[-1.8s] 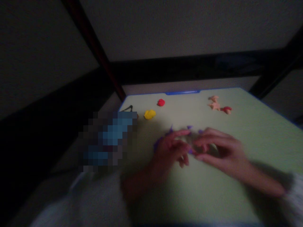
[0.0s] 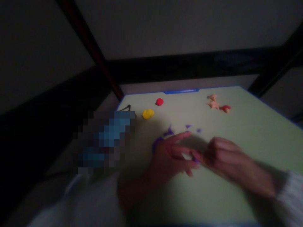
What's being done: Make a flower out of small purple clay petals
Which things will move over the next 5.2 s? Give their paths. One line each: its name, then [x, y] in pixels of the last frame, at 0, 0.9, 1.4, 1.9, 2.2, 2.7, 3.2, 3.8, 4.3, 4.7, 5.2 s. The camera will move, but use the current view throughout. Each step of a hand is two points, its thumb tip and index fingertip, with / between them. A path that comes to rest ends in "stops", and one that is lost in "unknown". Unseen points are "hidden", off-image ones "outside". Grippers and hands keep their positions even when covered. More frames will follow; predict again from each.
purple clay petal: [196, 160] [188, 153] [189, 155] [188, 152] [187, 151] [188, 152] [189, 152] [189, 153] [189, 154] [187, 151] [188, 152]
left hand: [203, 168]/[191, 133] [191, 156]/[180, 123] [191, 158]/[183, 123] [195, 159]/[180, 123] [191, 156]/[177, 123] [189, 153]/[177, 123] [193, 159]/[183, 126] [191, 156]/[183, 126] [192, 156]/[184, 127] [192, 155]/[180, 125] [190, 156]/[179, 125]
right hand: [201, 156]/[206, 171] [191, 156]/[188, 162] [193, 157]/[189, 154] [189, 153]/[188, 155] [190, 150]/[190, 156] [192, 150]/[193, 156] [190, 154]/[189, 158] [191, 157]/[183, 153] unknown

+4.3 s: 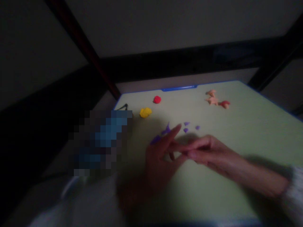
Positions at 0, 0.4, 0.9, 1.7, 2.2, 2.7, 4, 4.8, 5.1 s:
purple clay petal: [186, 153] [185, 150] [185, 151] [186, 146] [188, 149] [190, 151] [187, 148] [185, 149] [185, 149]
left hand: [190, 155]/[181, 125] [190, 154]/[177, 124] [188, 155]/[176, 124] [186, 146]/[180, 161] [185, 147]/[183, 162] [188, 148]/[182, 163] [183, 143]/[183, 152] [189, 152]/[190, 148] [188, 153]/[191, 145]

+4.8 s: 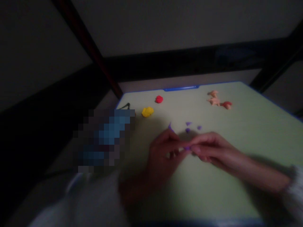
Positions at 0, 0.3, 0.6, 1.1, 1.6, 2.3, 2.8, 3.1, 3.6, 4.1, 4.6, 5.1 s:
left hand: [192, 151]/[192, 147] [191, 152]/[194, 144] [191, 150]/[192, 146] [190, 150]/[191, 146] [193, 154]/[196, 148] [191, 153]/[193, 149] [192, 154]/[194, 151] [193, 155]/[193, 147] [193, 153]/[189, 147] [190, 148]/[186, 161] [183, 139]/[182, 150] [185, 145]/[186, 146]
right hand: [192, 151]/[188, 152] [192, 151]/[192, 154] [192, 152]/[189, 150] [192, 151]/[187, 148] [190, 156]/[189, 156] [192, 155]/[190, 153] [193, 155]/[191, 155] [193, 152]/[195, 155] [193, 150]/[195, 152] [191, 152]/[195, 154] [196, 139]/[196, 138] [193, 142]/[195, 144]

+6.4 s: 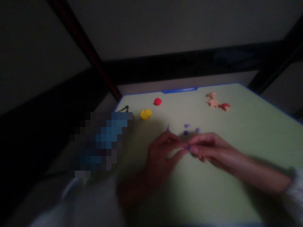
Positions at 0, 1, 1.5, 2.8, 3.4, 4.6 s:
left hand: [188, 150]/[189, 147] [189, 151]/[190, 147] [192, 154]/[195, 151] [189, 152]/[191, 150] [188, 151]/[190, 147] [191, 154]/[192, 148]
right hand: [190, 151]/[188, 150] [190, 153]/[189, 152] [187, 157]/[184, 153] [189, 152]/[187, 153] stops

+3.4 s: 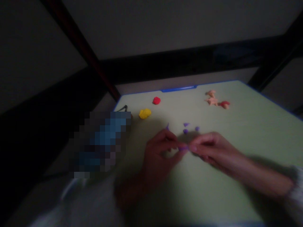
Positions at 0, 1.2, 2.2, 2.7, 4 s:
right hand: [188, 149]/[192, 154] [188, 150]/[189, 154] [190, 147]/[193, 153] [194, 151]/[186, 148] [189, 151]/[190, 153]

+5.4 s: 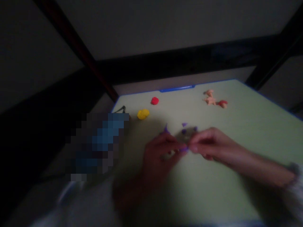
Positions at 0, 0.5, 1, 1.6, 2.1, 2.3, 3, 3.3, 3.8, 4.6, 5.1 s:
purple clay petal: [184, 149] [185, 147] [186, 147] [188, 147] [188, 150] [189, 149] [187, 148] [186, 148] [185, 143] [184, 144] [186, 146]
left hand: [187, 152]/[188, 149] [185, 148]/[183, 161] [184, 148]/[182, 160] [183, 145]/[180, 158] [185, 147]/[182, 160] [183, 146]/[181, 159] [183, 146]/[181, 156] [181, 146]/[180, 156] [174, 142]/[176, 144] [184, 152]/[184, 153] [186, 153]/[187, 146]
right hand: [188, 150]/[191, 153] [188, 153]/[191, 153] [188, 149]/[190, 153] [188, 154]/[183, 148] [190, 154]/[184, 154] [189, 154]/[184, 149] [192, 151]/[186, 152] [191, 152]/[186, 148] [191, 146]/[188, 147] [192, 139]/[191, 142] [187, 151]/[187, 152]

